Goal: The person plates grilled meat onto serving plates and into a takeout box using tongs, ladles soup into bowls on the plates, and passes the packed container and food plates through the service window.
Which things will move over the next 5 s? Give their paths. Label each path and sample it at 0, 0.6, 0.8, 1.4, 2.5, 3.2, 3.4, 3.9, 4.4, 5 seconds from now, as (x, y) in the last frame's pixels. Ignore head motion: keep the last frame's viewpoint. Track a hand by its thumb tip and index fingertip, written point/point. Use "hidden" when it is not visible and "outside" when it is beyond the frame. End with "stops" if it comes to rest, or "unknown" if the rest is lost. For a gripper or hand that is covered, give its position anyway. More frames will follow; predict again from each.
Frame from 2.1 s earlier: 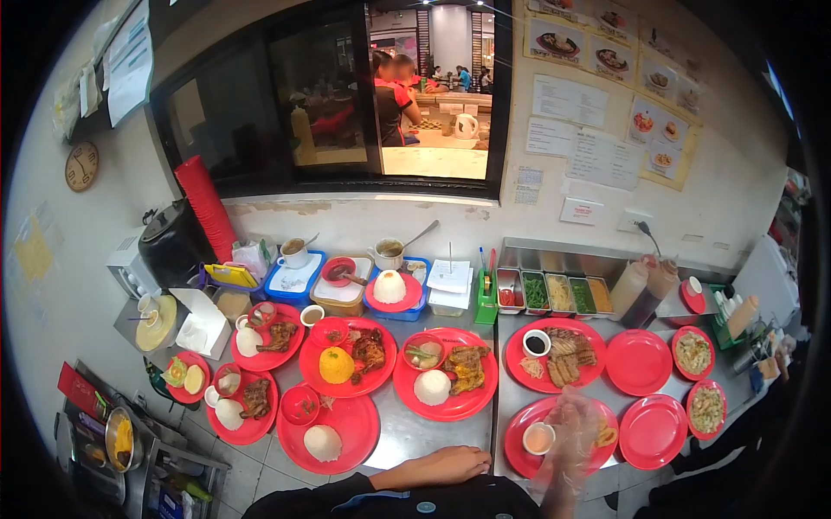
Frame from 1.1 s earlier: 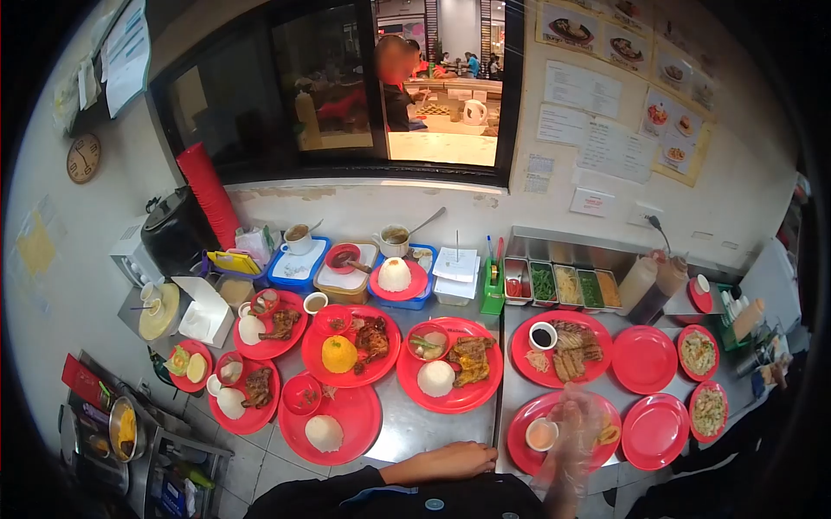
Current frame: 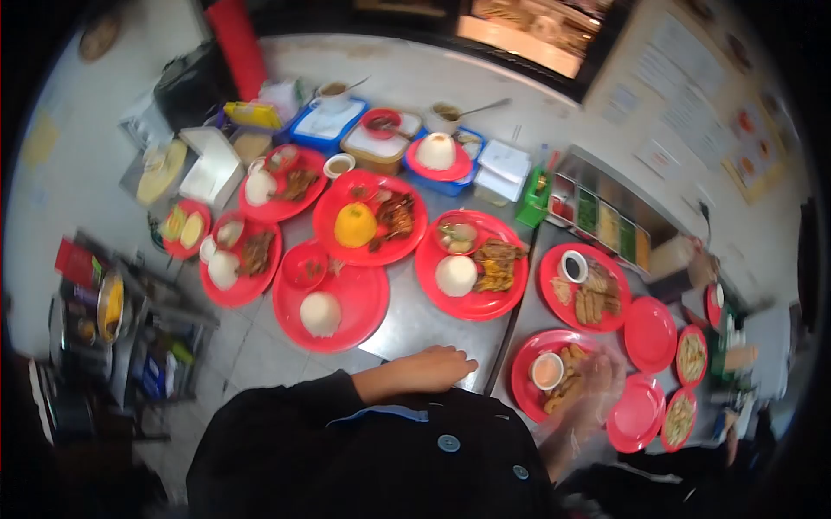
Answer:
black-framed sliding window pane: (405, 10) (405, 10) (405, 10) (405, 10) outside hidden hidden hidden hidden hidden
stainless steel fridge door: hidden (271, 311) (271, 311) (271, 311) (212, 319) (214, 307) (211, 311) (208, 308) (210, 321) hidden
small white cup of mixed vegetables: hidden hidden hidden hidden hidden hidden hidden (250, 266) (149, 389) (148, 470)
small translucent cup lid: hidden hidden hidden hidden hidden hidden hidden (259, 260) (181, 381) (151, 416)
left hand: (453, 376)/(464, 368) (370, 424)/(360, 417) (297, 445)/(288, 435) (239, 378)/(238, 365) (205, 352)/(193, 356) (182, 347)/(170, 345) (182, 347)/(170, 345) (179, 346)/(168, 344) (193, 395)/(168, 367) (162, 454)/(160, 467)
right hand: (602, 356)/(602, 347) (391, 411)/(381, 394) (321, 383)/(315, 354) (284, 356)/(281, 343) (506, 64)/(515, 57) (290, 294)/(294, 296) (267, 264)/(269, 260) (265, 267)/(259, 256) (187, 393)/(174, 373) (149, 422)/(148, 418)

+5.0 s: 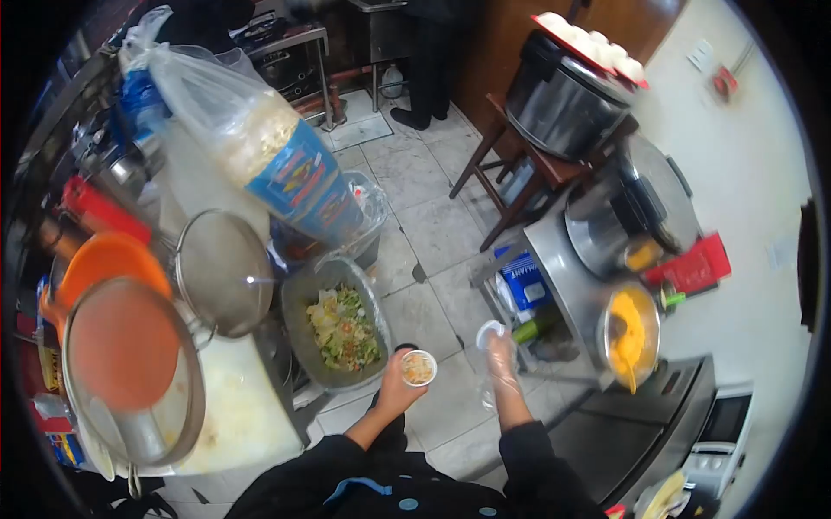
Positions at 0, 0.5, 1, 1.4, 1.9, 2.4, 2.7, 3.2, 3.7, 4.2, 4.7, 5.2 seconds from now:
small white cup of mixed vegetables: (417, 368) (410, 265) (690, 374) (734, 454) (749, 441) (729, 430) (751, 421) hidden hidden hidden hidden hidden
white microwave door: (725, 422) (725, 422) (725, 422) (725, 422) (725, 424) (727, 384) (728, 411) (728, 424) stops
left hand: (429, 382)/(413, 350) (413, 302)/(395, 276) (651, 391)/(667, 359) (712, 432)/(709, 433) (713, 452)/(718, 441) (721, 383)/(725, 370) (718, 416)/(722, 411) (710, 457)/(709, 447) (698, 470)/(702, 457) (702, 462)/(705, 461) outside outside
right hand: (485, 327)/(491, 322) (413, 255)/(418, 248) (671, 397)/(675, 390) (703, 478)/(710, 470) (726, 461)/(727, 461) (722, 431)/(721, 432) (733, 440)/(732, 443) unknown

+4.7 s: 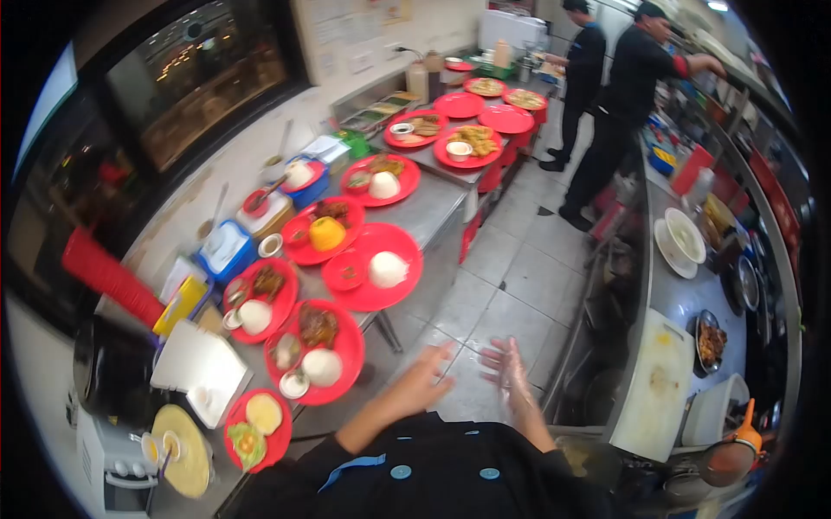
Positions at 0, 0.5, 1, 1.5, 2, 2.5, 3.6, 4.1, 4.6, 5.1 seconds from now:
round steel plate: (708, 343) (708, 343) (708, 343) (708, 343) (706, 346) (705, 352) (615, 190) (442, 232) (333, 316) (344, 313)
metal tongs: hidden hidden hidden hidden (756, 401) (728, 407) (649, 209) (501, 213) (425, 196) (405, 212)
grilled chicken piece: (708, 350) (708, 350) (708, 350) (708, 350) (708, 350) (705, 359) (627, 189) (446, 219) (388, 210) (378, 239)
grilled chicken piece: (714, 337) (714, 337) (714, 337) (714, 337) (714, 337) (714, 333) (601, 174) (420, 238) (307, 325) (322, 323)
left hand: (443, 377)/(446, 344) (548, 265)/(552, 266) (543, 205)/(544, 205) (622, 240)/(621, 245) (708, 308)/(711, 308) (703, 321)/(700, 323) (593, 203)/(593, 207) (434, 273)/(440, 276) (336, 351)/(344, 354) (354, 336)/(362, 336)
right hand: (512, 338)/(492, 342) (592, 254)/(589, 256) (659, 241)/(657, 241) (747, 370)/(745, 383) (756, 391)/(755, 399) (717, 399)/(731, 416) (659, 224)/(652, 227) (534, 223)/(524, 208) (445, 192)/(444, 200) (427, 200)/(426, 204)

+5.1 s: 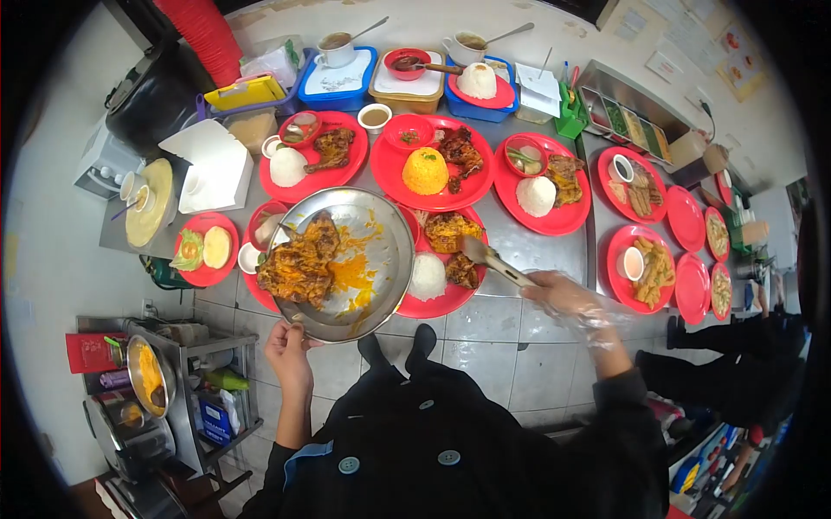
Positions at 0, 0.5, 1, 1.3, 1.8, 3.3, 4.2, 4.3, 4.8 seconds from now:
round steel plate: (341, 265) (321, 254) (191, 270) (156, 272) (151, 258) (144, 276) stops
metal tongs: (500, 266) (392, 262) (257, 238) (193, 275) (185, 274) (191, 215) (192, 212) (188, 214) (203, 198)
grilled chicken piece: (301, 262) (295, 247) (232, 273) (180, 282) (174, 239) (206, 177) (212, 183) (209, 183) (226, 182)
left hand: (295, 319)/(300, 327) (285, 312)/(291, 318) (173, 276)/(172, 284) (157, 269)/(156, 276) (154, 271)/(158, 276) (138, 305)/(141, 307) (140, 304)/(144, 305) stops
right hand: (529, 291)/(527, 287) (443, 290)/(436, 264) (277, 252)/(281, 224) (189, 278)/(217, 271) (181, 308)/(195, 277) (188, 238)/(196, 235) (192, 229)/(197, 235) (188, 231)/(195, 233) (204, 211)/(215, 207)

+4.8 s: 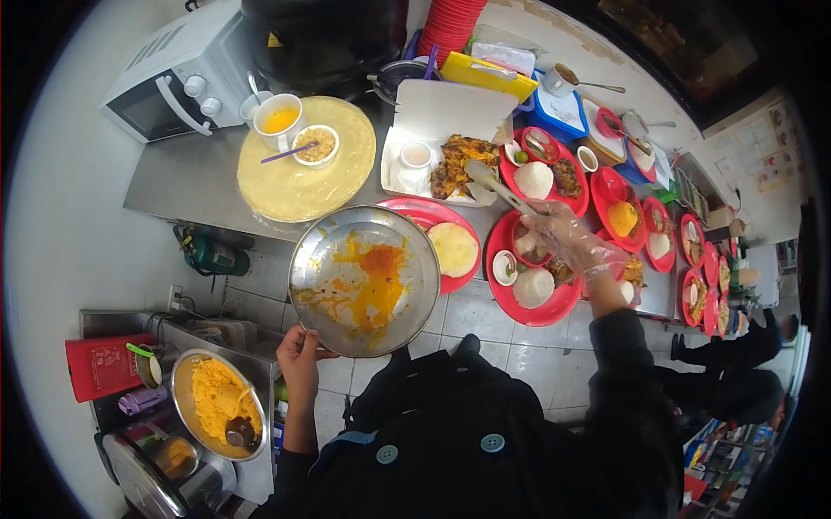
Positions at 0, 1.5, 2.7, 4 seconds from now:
round steel plate: (364, 282) (627, 372) outside hidden
metal tongs: (504, 192) (637, 401) outside hidden
left hand: (312, 327)/(320, 329) (557, 332)/(555, 335) (613, 505)/(607, 505) (380, 156)/(371, 166)
right hand: (527, 214)/(522, 210) (628, 436)/(651, 412) outside (480, 193)/(476, 200)

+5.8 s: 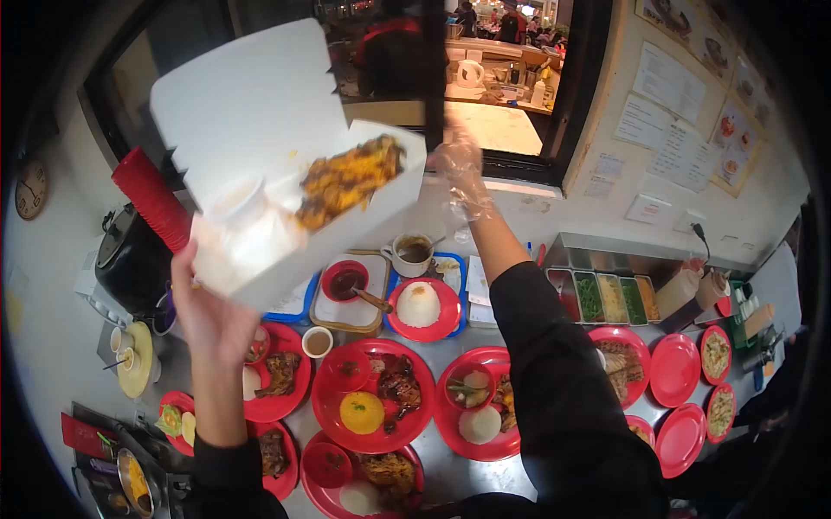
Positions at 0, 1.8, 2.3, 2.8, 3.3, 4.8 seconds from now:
black-framed sliding window pane: (379, 71) (257, 83) stops
red oval plate with burger bun and lettuce: (186, 423) (186, 423) (186, 389) stops
soup kettle lid: (95, 261) (95, 261) (95, 261) (89, 255) (77, 233) (95, 257)
purple plastic ladle: (158, 316) (158, 316) (158, 316) (155, 319) (89, 247) (72, 291)
left hand: (188, 237)/(233, 207) (178, 445)/(181, 443) (184, 409)/(186, 412) (89, 274)/(86, 268) (73, 236)/(68, 236) (85, 251)/(79, 248)
right hand: (436, 136)/(451, 111) (232, 515)/(216, 499) (174, 409)/(166, 397) (159, 308)/(161, 306) (97, 268)/(95, 261) (81, 305)/(86, 298)

